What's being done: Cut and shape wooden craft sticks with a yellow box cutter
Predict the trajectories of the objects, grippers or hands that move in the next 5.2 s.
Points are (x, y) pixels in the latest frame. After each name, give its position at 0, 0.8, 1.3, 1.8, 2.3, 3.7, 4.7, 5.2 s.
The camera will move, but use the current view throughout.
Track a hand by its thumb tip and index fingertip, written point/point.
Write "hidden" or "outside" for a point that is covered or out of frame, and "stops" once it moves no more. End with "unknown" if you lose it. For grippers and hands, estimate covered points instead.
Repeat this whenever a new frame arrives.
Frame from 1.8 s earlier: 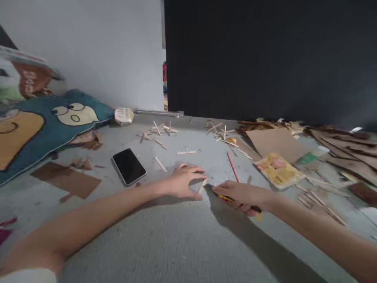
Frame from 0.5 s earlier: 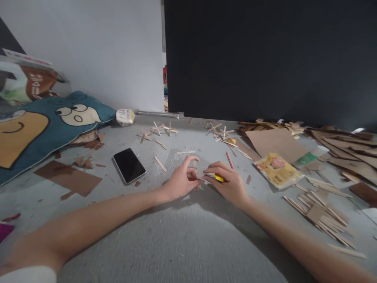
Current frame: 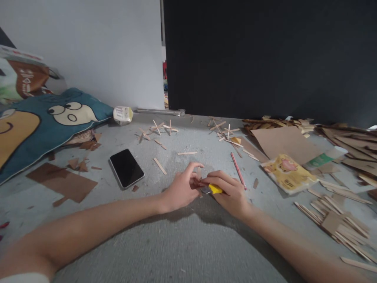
yellow and black box cutter: (214, 189) (217, 183) (214, 179) (214, 179) (214, 179) (210, 182) stops
wooden craft stick: (199, 176) (202, 171) (203, 168) (203, 167) (202, 167) (198, 171) (198, 168) (198, 168)
left hand: (207, 196)/(204, 171) (208, 185)/(207, 177) (206, 176)/(199, 187) (206, 177)/(198, 186) (206, 177)/(198, 186) (203, 177)/(199, 186) (196, 182)/(201, 183) (195, 180)/(193, 185)
right hand: (214, 184)/(201, 182) (210, 185)/(206, 178) (215, 179)/(203, 174) (215, 179)/(203, 173) (215, 178)/(203, 172) (210, 180)/(197, 173) stops

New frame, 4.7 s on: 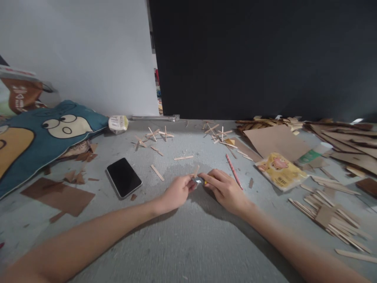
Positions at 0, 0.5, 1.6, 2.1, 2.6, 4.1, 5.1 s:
left hand: (194, 186)/(200, 187) (193, 185)/(192, 190) (194, 187)/(194, 191) (191, 185)/(189, 190) (191, 186)/(190, 190) (192, 183)/(190, 188) (192, 186)/(193, 189)

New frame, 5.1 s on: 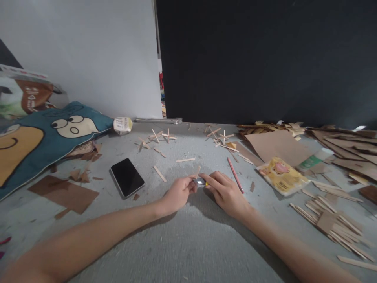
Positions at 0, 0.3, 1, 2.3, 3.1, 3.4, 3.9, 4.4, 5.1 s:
yellow and black box cutter: (208, 185) (208, 185) (209, 184) (209, 182) (216, 178) (218, 176) (217, 181) (220, 177) (219, 177)
wooden craft stick: (197, 174) (195, 174) (198, 172) (198, 173) (196, 172) (187, 168) (202, 176) (200, 177) (202, 182)
left hand: (193, 188)/(195, 191) (192, 188)/(193, 191) (200, 182)/(195, 194) (202, 181)/(198, 192) (208, 186)/(207, 186) (197, 176)/(194, 180) (208, 191)/(202, 192) (206, 188)/(201, 194) (204, 183)/(201, 195)
right hand: (209, 184)/(197, 176) (209, 184)/(197, 176) (211, 183)/(198, 174) (215, 182)/(206, 181) (215, 181)/(202, 167) (219, 179)/(204, 164) (200, 181)/(203, 185) (204, 177)/(205, 185) (202, 182)/(205, 189)

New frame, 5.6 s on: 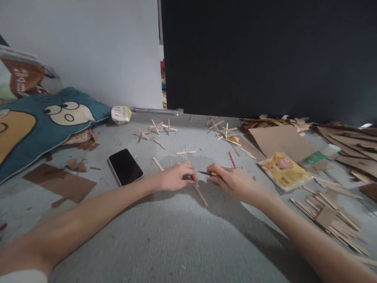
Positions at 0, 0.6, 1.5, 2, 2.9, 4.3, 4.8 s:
yellow and black box cutter: (214, 174) (215, 179) (214, 183) (214, 182) (213, 185) stops
wooden craft stick: (200, 194) (200, 197) (200, 198) (199, 199) (198, 202) stops
left hand: (197, 185)/(195, 187) (195, 187)/(195, 191) (195, 188)/(195, 191) (195, 187)/(195, 192) (194, 190)/(192, 198) (195, 195)/(195, 202) (195, 195)/(195, 201)
right hand: (210, 176)/(206, 176) (205, 186)/(201, 187) (208, 186)/(198, 189) (208, 186)/(198, 189) (205, 192)/(197, 193) stops

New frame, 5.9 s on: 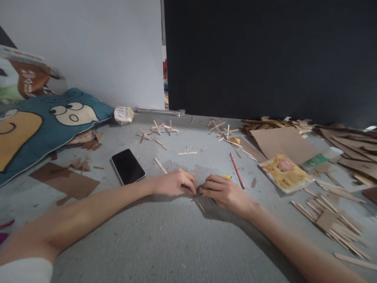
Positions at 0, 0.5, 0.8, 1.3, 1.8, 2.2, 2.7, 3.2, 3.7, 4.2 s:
yellow and black box cutter: (213, 186) (220, 182) (214, 185) (213, 185) (212, 185) (212, 186) (212, 185) (213, 185) (213, 185) (220, 178)
right hand: (206, 192)/(196, 195) (211, 188)/(202, 192) (206, 190)/(197, 195) (207, 192)/(196, 195) (206, 193)/(196, 196) (206, 194)/(196, 196) (206, 193)/(197, 197) (204, 193)/(197, 195) (204, 192)/(197, 196) (213, 185)/(203, 187)

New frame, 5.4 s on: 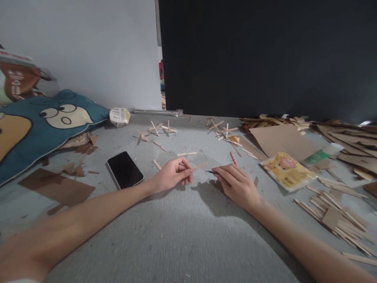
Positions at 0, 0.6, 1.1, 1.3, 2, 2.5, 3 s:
yellow and black box cutter: (220, 174) (212, 177) (213, 181) (215, 176) (217, 179) (226, 180) (218, 179)
wooden craft stick: (197, 168) (199, 177) (199, 177) (201, 173) (199, 177) stops
left hand: (196, 170)/(189, 172) (196, 174)/(192, 178) (195, 172)/(191, 176) (196, 173)/(194, 180) (194, 176)/(189, 187) stops
right hand: (217, 175)/(211, 171) (206, 180)/(205, 175) (207, 180)/(205, 182) (211, 176)/(208, 177) (211, 179)/(207, 180) (213, 182)/(205, 182) (210, 175)/(206, 177)

